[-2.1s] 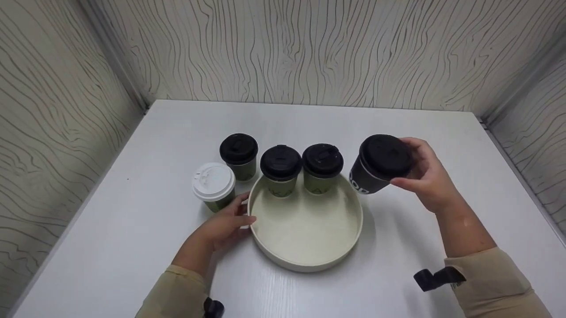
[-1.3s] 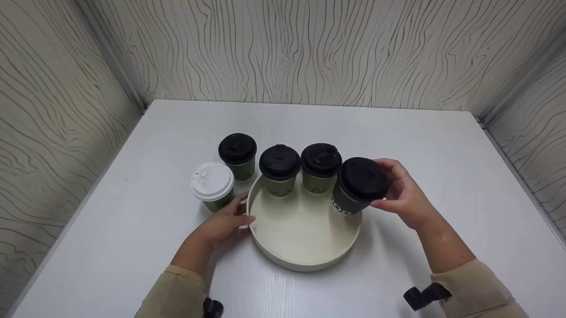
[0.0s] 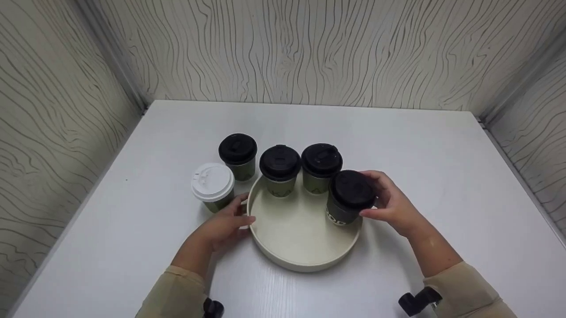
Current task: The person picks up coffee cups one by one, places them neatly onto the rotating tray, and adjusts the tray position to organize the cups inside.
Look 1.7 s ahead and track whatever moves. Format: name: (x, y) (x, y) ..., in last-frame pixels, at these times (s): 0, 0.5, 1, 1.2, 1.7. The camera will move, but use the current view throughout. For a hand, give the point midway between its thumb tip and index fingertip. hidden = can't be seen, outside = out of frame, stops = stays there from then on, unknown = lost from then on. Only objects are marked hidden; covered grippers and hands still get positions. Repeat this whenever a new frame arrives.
right hand: (367, 201) (364, 203) (363, 203) (365, 203) (379, 195)

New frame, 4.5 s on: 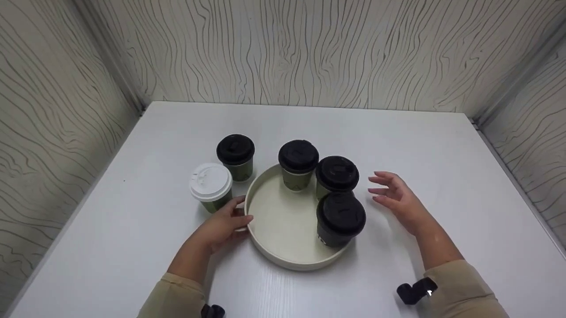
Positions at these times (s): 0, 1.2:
right hand: (380, 193) (360, 212)

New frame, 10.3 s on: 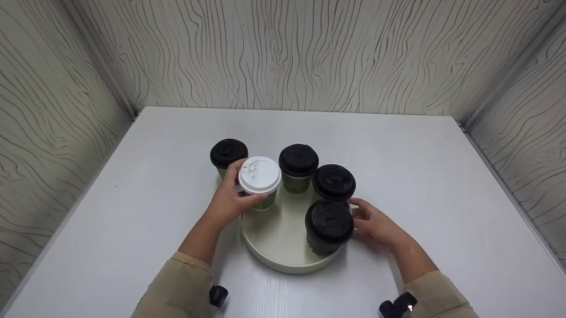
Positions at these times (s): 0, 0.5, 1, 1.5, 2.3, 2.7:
left hand: (264, 185) (267, 187) (267, 187) (264, 185) (238, 176) (229, 176)

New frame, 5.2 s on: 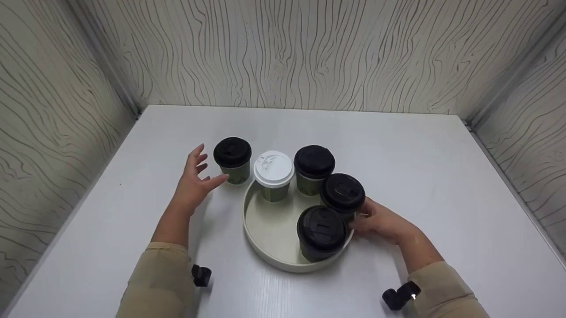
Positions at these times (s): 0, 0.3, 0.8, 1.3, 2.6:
left hand: (223, 168) (228, 162) (231, 158) (234, 160) (238, 162)

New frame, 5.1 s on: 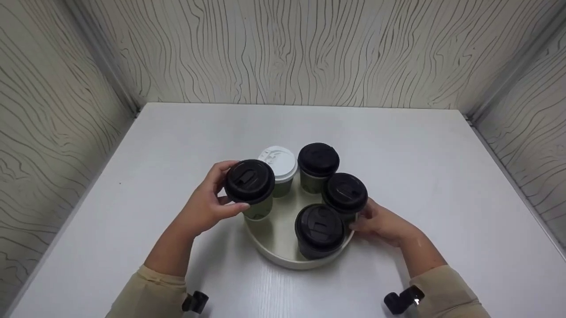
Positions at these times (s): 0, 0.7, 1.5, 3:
green cup with black lid: (252, 190) (261, 199) (264, 205) (263, 207)
left hand: (252, 193) (264, 201) (266, 207) (259, 206)

